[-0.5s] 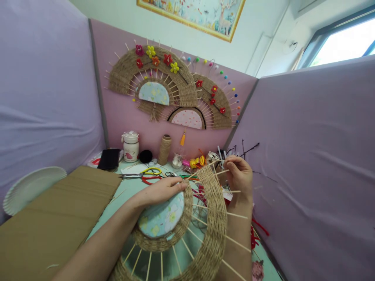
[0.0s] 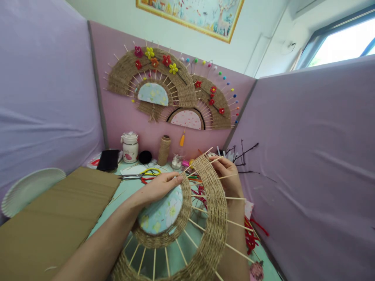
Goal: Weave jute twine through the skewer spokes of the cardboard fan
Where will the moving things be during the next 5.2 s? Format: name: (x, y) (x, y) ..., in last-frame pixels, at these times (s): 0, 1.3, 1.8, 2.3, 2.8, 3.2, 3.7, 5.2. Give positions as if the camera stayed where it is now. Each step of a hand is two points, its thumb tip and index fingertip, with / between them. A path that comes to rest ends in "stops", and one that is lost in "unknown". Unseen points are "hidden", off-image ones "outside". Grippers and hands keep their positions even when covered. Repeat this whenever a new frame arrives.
woven jute fan with skewer spokes and blue floral center: (179, 224) (176, 212) (178, 208) (178, 219) (171, 218) (167, 215) (168, 215) (164, 201)
strand of jute twine: (210, 159) (215, 159) hidden hidden hidden (193, 159) (200, 154) (201, 157)
left hand: (184, 178)/(182, 186) (173, 169)/(173, 176) (172, 163)/(171, 169) (173, 169)/(177, 167) (161, 161)/(174, 150) (149, 159)/(162, 143) (148, 160)/(163, 144) (137, 152)/(140, 133)
right hand: (211, 161)/(210, 160) (222, 157)/(221, 163) unknown

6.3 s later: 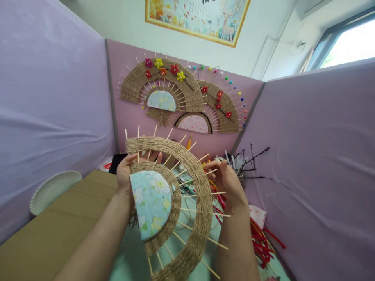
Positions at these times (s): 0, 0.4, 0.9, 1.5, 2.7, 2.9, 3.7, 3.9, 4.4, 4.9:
woven jute fan with skewer spokes and blue floral center: (172, 198) (173, 198) (183, 192) (180, 180) (169, 162) (169, 162) (158, 149) (159, 148) (157, 146) (148, 142)
strand of jute twine: (204, 166) (206, 165) (214, 164) (213, 160) (210, 160) (210, 161) (213, 159) (211, 159) (207, 160) (206, 162)
left hand: (140, 152)/(144, 139) (141, 153)/(145, 139) (161, 160)/(168, 159) (164, 165)/(165, 159) (151, 156)/(153, 149) (151, 156)/(154, 148) (140, 150)/(141, 142) (140, 150)/(141, 141) (138, 150)/(138, 141) (131, 147)/(128, 138)
right hand: (223, 160)/(207, 169) (207, 163)/(204, 170) (216, 162)/(213, 168) (228, 159)/(215, 166) (219, 158)/(210, 165) (220, 157)/(210, 167) (219, 158)/(213, 163) (226, 156)/(212, 164) (219, 158)/(206, 165) (209, 162)/(206, 166)

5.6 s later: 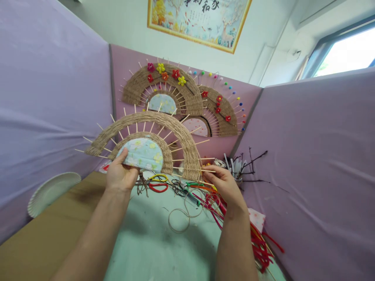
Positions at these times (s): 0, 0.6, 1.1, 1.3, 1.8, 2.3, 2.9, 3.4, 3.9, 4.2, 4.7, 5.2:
woven jute fan with skewer spokes and blue floral center: (146, 142) (139, 140) (137, 139) (136, 139) (136, 139) (138, 138) (141, 140) (146, 143) (150, 144) (141, 139) (140, 138) (154, 146)
strand of jute twine: (203, 173) (201, 168) (195, 174) (195, 174) (195, 174) (193, 176) (200, 179) (204, 181) (203, 174) (198, 171) (194, 172) (203, 174)
left hand: (127, 149)/(126, 140) (121, 148)/(118, 141) (120, 147)/(118, 138) (119, 147)/(118, 139) (117, 148)/(112, 139) (119, 149)/(116, 140) (122, 148)/(123, 140) (127, 149)/(128, 142) (130, 150)/(134, 144) (121, 149)/(120, 141) (119, 149)/(118, 140) (132, 150)/(137, 144)
right hand: (204, 172)/(200, 170) (203, 167)/(201, 171) (197, 171)/(194, 175) (196, 172)/(193, 173) (195, 171)/(191, 172) (192, 172)/(188, 180) (201, 174)/(203, 178) (207, 175)/(209, 179) (201, 170)/(204, 176) (197, 166)/(198, 170) (193, 169)/(194, 172) (203, 168)/(203, 172)

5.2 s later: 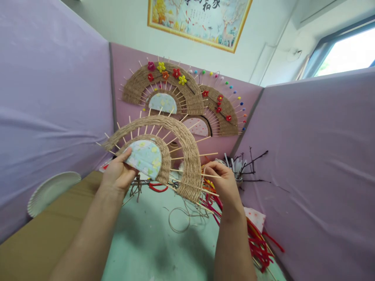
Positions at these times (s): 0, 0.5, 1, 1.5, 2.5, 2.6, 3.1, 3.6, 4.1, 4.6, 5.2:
woven jute fan with skewer spokes and blue floral center: (155, 145) (150, 146) (157, 156) (157, 161) (161, 174) (163, 175) (162, 181) (165, 177) (170, 174) (159, 181) (158, 186)
strand of jute twine: (203, 173) (203, 173) (204, 187) (206, 184) (206, 189) (207, 190) (213, 195) (208, 182) (205, 178) (196, 192) (205, 185)
left hand: (132, 149)/(137, 143) (130, 149)/(131, 141) (137, 151)/(137, 144) (138, 153)/(143, 148) (145, 158)/(150, 154) (146, 158)/(150, 154) (148, 160)/(153, 159) (148, 158)/(153, 155) (156, 160)/(156, 157) (145, 153)/(146, 155) (146, 155)/(147, 157)
right hand: (203, 168)/(203, 172) (207, 167)/(208, 171) (205, 181)/(209, 182) (207, 177)/(207, 179) (208, 182)/(210, 182) (208, 185)/(210, 184) (214, 188)/(216, 188) (208, 175)/(211, 172) (205, 173)/(209, 168) (197, 187)/(197, 178) (208, 180)/(210, 174)

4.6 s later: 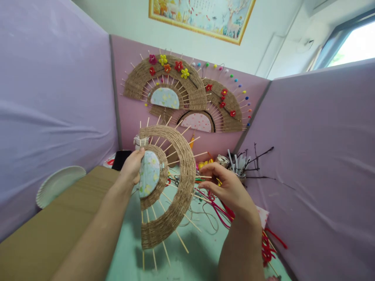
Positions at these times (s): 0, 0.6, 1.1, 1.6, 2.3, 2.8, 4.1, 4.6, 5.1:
woven jute fan with skewer spokes and blue floral center: (161, 176) (160, 181) (163, 183) (163, 183) (164, 184) (165, 188) (171, 193) (172, 189) (173, 185)
strand of jute twine: (198, 187) (208, 180) (209, 180) (208, 178) (206, 176) (213, 168) (213, 166) (175, 149) (212, 165)
left hand: (147, 148)/(149, 151) (148, 150)/(149, 152) (154, 152)/(155, 153) (154, 152)/(154, 153) (157, 152)/(156, 154) (160, 153)/(158, 155) (167, 156)/(167, 159) unknown
right hand: (199, 182)/(200, 173) (211, 175)/(213, 169) (211, 174)/(215, 172) (208, 173)/(209, 174) (207, 172)/(208, 174) (216, 163)/(214, 166) (211, 166)/(209, 167) (212, 175)/(213, 179) (204, 174)/(204, 154)

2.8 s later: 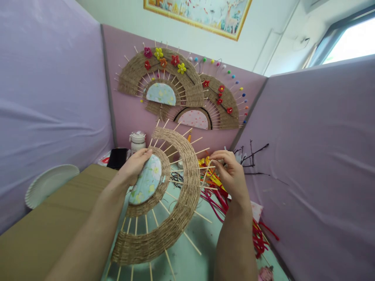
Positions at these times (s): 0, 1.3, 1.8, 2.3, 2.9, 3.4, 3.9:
woven jute fan with skewer spokes and blue floral center: (161, 186) (167, 191) (169, 187) (170, 183) (176, 188) (173, 198) (176, 202)
strand of jute twine: (209, 165) (210, 163) (172, 146) (209, 162) (215, 162) (223, 169) (225, 165)
left hand: (156, 151)/(154, 153) (163, 153)/(163, 156) unknown
right hand: (213, 160)/(210, 163) (208, 163)/(206, 164) (208, 172)/(210, 176) (201, 171)/(201, 151) (213, 163)/(213, 166) (225, 158)/(227, 157) (233, 158)/(233, 157)

